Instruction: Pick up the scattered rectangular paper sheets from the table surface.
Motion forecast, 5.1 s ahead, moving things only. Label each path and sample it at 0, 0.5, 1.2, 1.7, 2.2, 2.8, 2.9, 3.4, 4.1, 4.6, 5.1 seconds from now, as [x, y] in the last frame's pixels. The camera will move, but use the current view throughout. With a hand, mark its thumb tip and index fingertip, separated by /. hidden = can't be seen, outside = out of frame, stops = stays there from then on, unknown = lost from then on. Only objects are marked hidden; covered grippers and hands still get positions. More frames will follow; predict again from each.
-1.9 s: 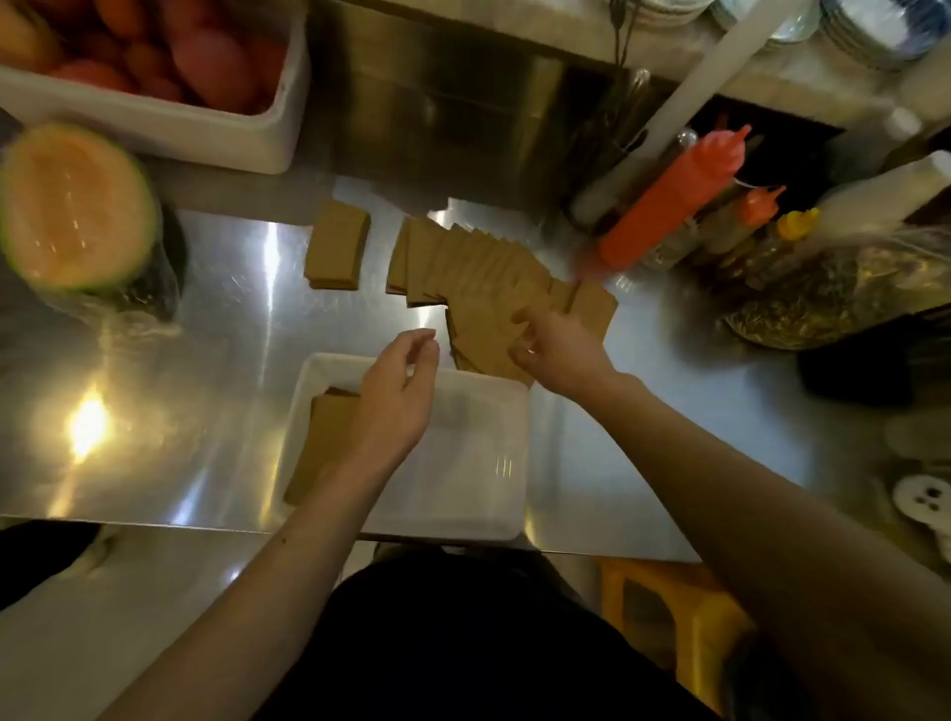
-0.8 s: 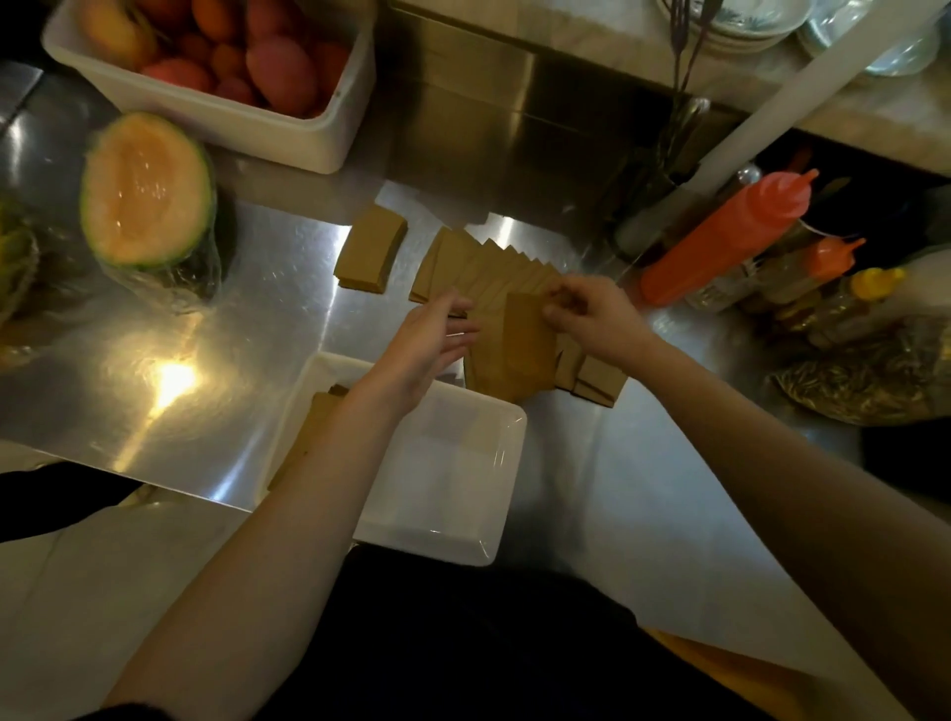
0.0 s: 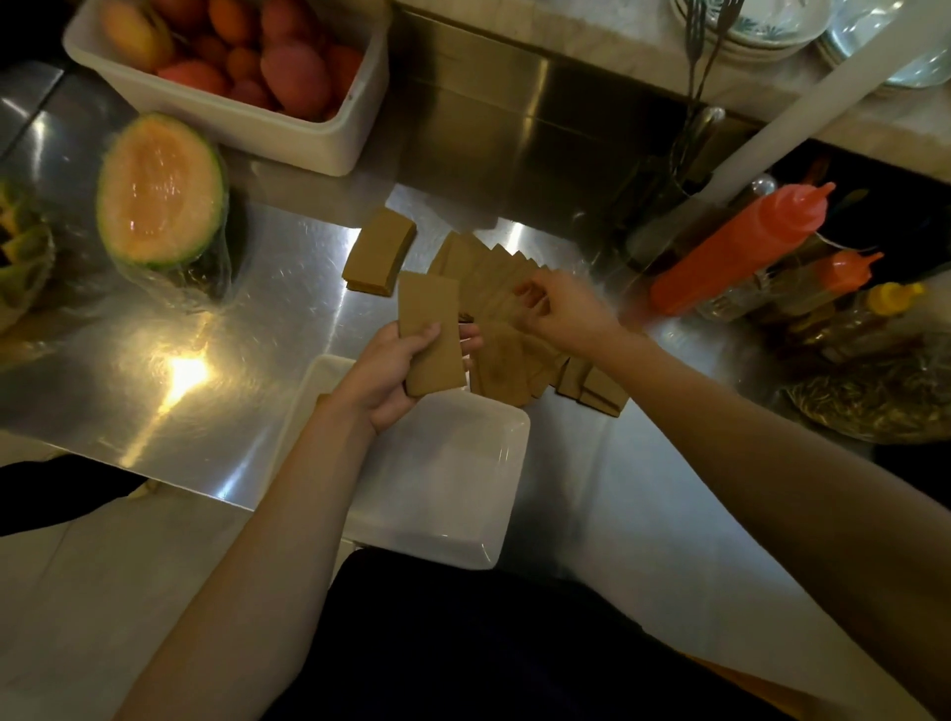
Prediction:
stack of brown paper sheets: [431, 333] [418, 373] [420, 371] [406, 373] [401, 376] [418, 372] [430, 371] [469, 398] [524, 416] [516, 429] [521, 427]
brown paper sheets: [508, 354] [501, 354] [515, 326] [503, 317] [501, 361] [532, 329] [540, 324] [526, 365] hidden hidden hidden
brown paper sheets: [606, 385] [606, 385] [606, 385] [606, 385] [606, 385] [606, 385] [606, 385] [606, 385] [606, 385] [630, 367] [633, 369]
left hand: [440, 328]/[455, 322] [426, 362]/[434, 342] [425, 350]/[431, 339] [410, 347]/[420, 342] [406, 351]/[413, 344] [421, 345]/[432, 340] [430, 343]/[444, 338] [472, 339]/[493, 342] [499, 355]/[558, 382] [508, 365]/[556, 397] [509, 361]/[551, 382]
right hand: [516, 319]/[514, 290] [503, 365]/[513, 312] [540, 294]/[535, 271] [530, 290]/[530, 267] [504, 356]/[513, 319] [548, 305]/[547, 279] [555, 302]/[552, 278] [530, 342]/[531, 310] [556, 363]/[567, 327] [618, 366]/[649, 320] [613, 366]/[659, 321]

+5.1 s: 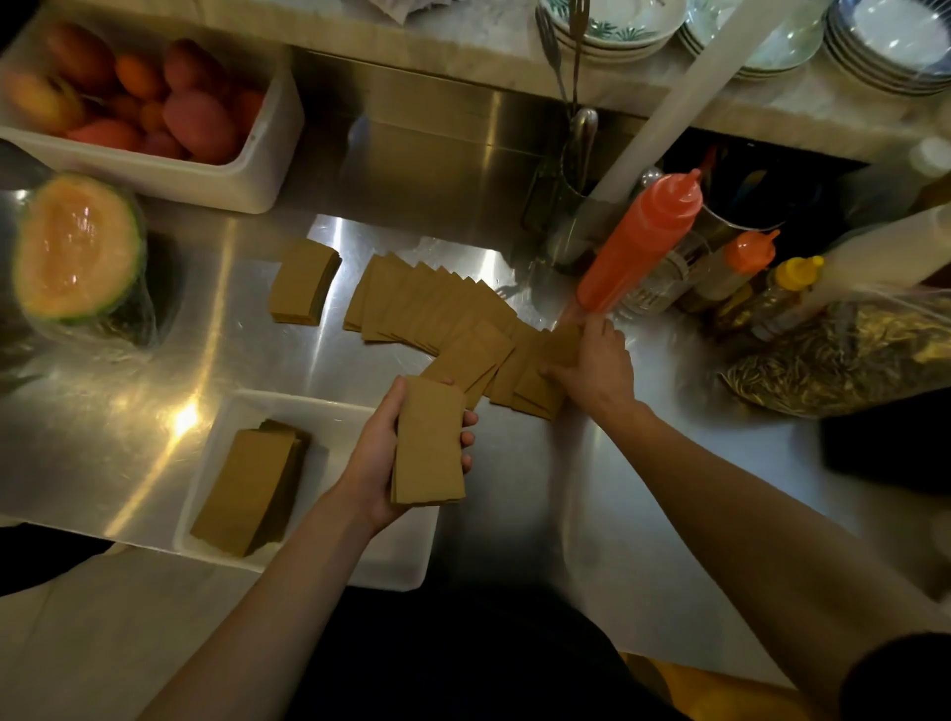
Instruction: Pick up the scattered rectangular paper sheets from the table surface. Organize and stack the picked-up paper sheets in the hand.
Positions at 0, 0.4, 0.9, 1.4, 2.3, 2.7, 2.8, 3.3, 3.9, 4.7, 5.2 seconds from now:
stack of brown paper sheets: [429, 442] [419, 438] [410, 440] [422, 436] [416, 445] [428, 456] [428, 457] [398, 456] [382, 453] stops
brown paper sheets: [548, 370] [555, 409] [547, 378] [551, 393] [413, 461] hidden hidden hidden hidden hidden hidden
brown paper sheets: [470, 361] [470, 361] [470, 361] [470, 361] [470, 361] [470, 361] [470, 361] [470, 361] [447, 374] [461, 377] [465, 378]
left hand: [409, 377]/[461, 393] [398, 373]/[450, 384] [388, 374]/[441, 383] [400, 370]/[449, 370] [391, 373]/[448, 382] [405, 385]/[472, 413] [410, 390]/[471, 417] [384, 380]/[423, 392] [365, 379]/[407, 388] [368, 380]/[409, 389] [376, 382]/[417, 390]
right hand: [541, 370]/[581, 320] [555, 402]/[574, 361] [547, 380]/[575, 326] [565, 382]/[575, 360] [464, 403]/[467, 372] [428, 431]/[440, 377] [426, 435]/[439, 384] [470, 373]/[501, 343] [454, 379]/[491, 348] [470, 372]/[499, 334] [476, 371]/[504, 340]

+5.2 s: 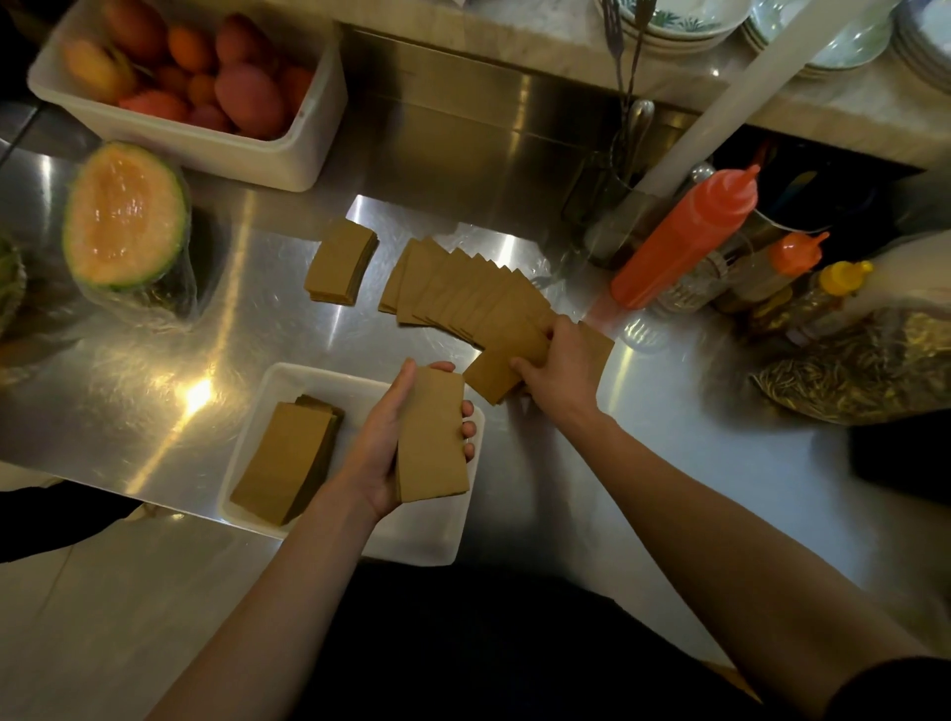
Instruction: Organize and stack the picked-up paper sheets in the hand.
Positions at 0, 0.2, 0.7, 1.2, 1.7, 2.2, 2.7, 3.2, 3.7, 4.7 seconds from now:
stack of brown paper sheets: [431, 434] [435, 435] [444, 437] [434, 438] [438, 437] [447, 432] [442, 436] [453, 436] [439, 436] [434, 443]
brown paper sheets: [505, 364] [513, 373] [578, 391] [589, 374] [590, 381] [567, 416] [476, 434] hidden hidden hidden
brown paper sheets: hidden hidden hidden hidden hidden hidden [557, 343] [557, 343] [549, 358] [535, 358]
left hand: [424, 363]/[460, 373] [430, 363]/[466, 374] [440, 363]/[474, 377] [431, 365]/[465, 378] [434, 365]/[470, 377] [433, 364]/[473, 371] [423, 370]/[481, 390] [423, 369]/[479, 364] [421, 362]/[457, 370] [416, 364]/[454, 369]
right hand: [511, 360]/[540, 330] [514, 372]/[532, 351] [582, 381]/[593, 341] [587, 371]/[598, 327] [595, 376]/[618, 350] [574, 394]/[579, 359] [478, 405]/[486, 358] [458, 415]/[469, 356] [541, 349]/[573, 306] [533, 351]/[573, 311]

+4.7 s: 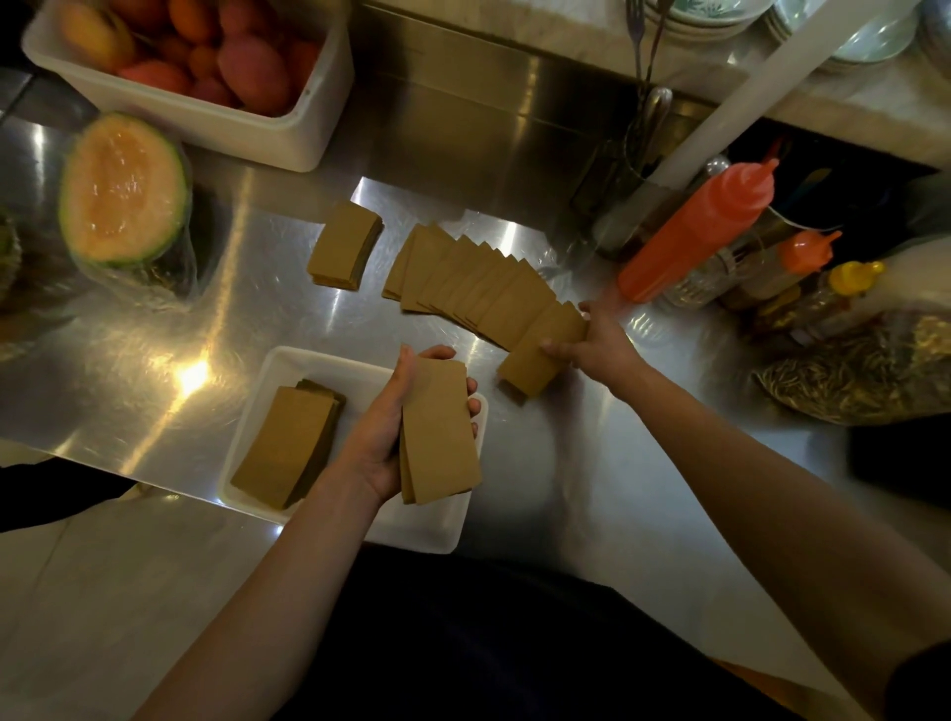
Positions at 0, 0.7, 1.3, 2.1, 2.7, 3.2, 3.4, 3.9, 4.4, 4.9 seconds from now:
stack of brown paper sheets: [440, 431] [435, 433] [434, 429] [418, 422] [405, 438] [391, 433] [391, 435] [399, 437] [386, 414] [385, 357]
brown paper sheets: [541, 349] [539, 371] [531, 370] [512, 323] [517, 320] [505, 364] [441, 416] hidden hidden hidden
left hand: [425, 351]/[461, 358] [416, 353]/[455, 359] [422, 350]/[457, 354] [394, 344]/[432, 349] [375, 361]/[420, 361] [350, 346]/[414, 352] [354, 354]/[428, 356] [370, 367]/[445, 383] [353, 344]/[436, 359] [353, 280]/[432, 312]
right hand: [538, 342]/[579, 303] [542, 366]/[580, 330] [532, 368]/[576, 327] [507, 313]/[537, 277] [530, 312]/[550, 279] [526, 338]/[526, 310] [452, 382]/[452, 326] [396, 399]/[397, 329] [449, 333]/[475, 291] [502, 313]/[545, 280]

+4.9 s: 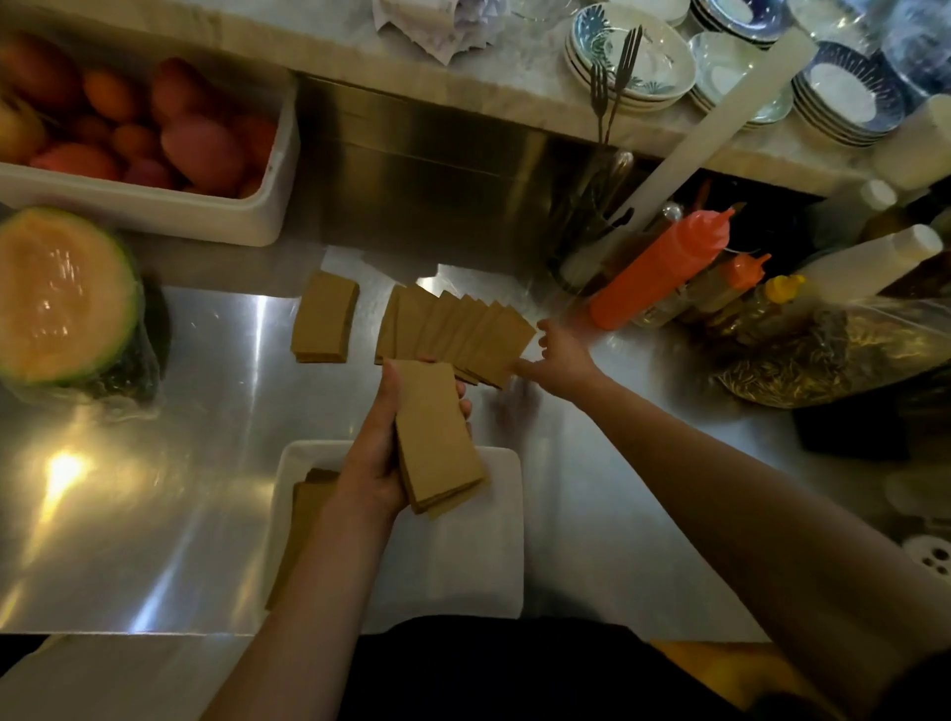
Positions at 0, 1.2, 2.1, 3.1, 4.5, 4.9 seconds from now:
stack of brown paper sheets: [437, 436] [435, 398] [430, 396] [406, 407] [419, 427] [397, 414]
left hand: [406, 368]/[462, 379] [404, 333]/[449, 339] [397, 332]/[441, 335] [381, 344]/[423, 343] [409, 393]/[437, 360] [380, 370]/[411, 342]
right hand: [506, 362]/[536, 324] [492, 343]/[526, 300] [485, 349]/[507, 308] [531, 322]/[530, 288] [443, 352]/[457, 324] [468, 337]/[497, 307]

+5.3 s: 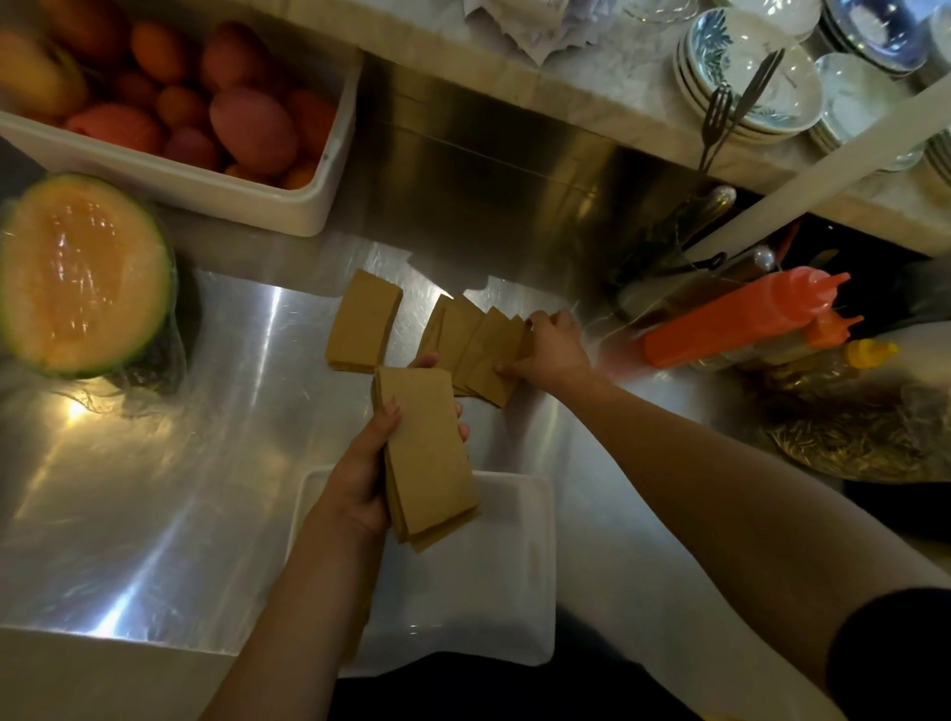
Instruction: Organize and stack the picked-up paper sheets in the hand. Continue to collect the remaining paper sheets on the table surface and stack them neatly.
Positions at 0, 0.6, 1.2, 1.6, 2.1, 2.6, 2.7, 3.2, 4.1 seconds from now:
stack of brown paper sheets: [426, 453] [407, 459] [385, 460] [395, 467] [376, 465] [379, 477] [381, 483] [402, 538] [422, 545]
brown paper sheets: [495, 358] [492, 368] [475, 373] [454, 363] [452, 360] [480, 426] [496, 455] outside hidden
left hand: [418, 413]/[446, 368] [394, 419]/[427, 368] [370, 426]/[406, 370] [376, 429]/[410, 374] [355, 431]/[393, 374] [365, 441]/[396, 385] [367, 446]/[397, 389] [388, 522]/[434, 445] [360, 540]/[440, 445]
right hand: [495, 368]/[535, 322] [496, 370]/[524, 321] [479, 377]/[513, 335] [462, 368]/[483, 298] [466, 358]/[494, 306] [515, 381]/[517, 346] [528, 382]/[527, 341] [455, 475]/[436, 404] [424, 502]/[412, 422]

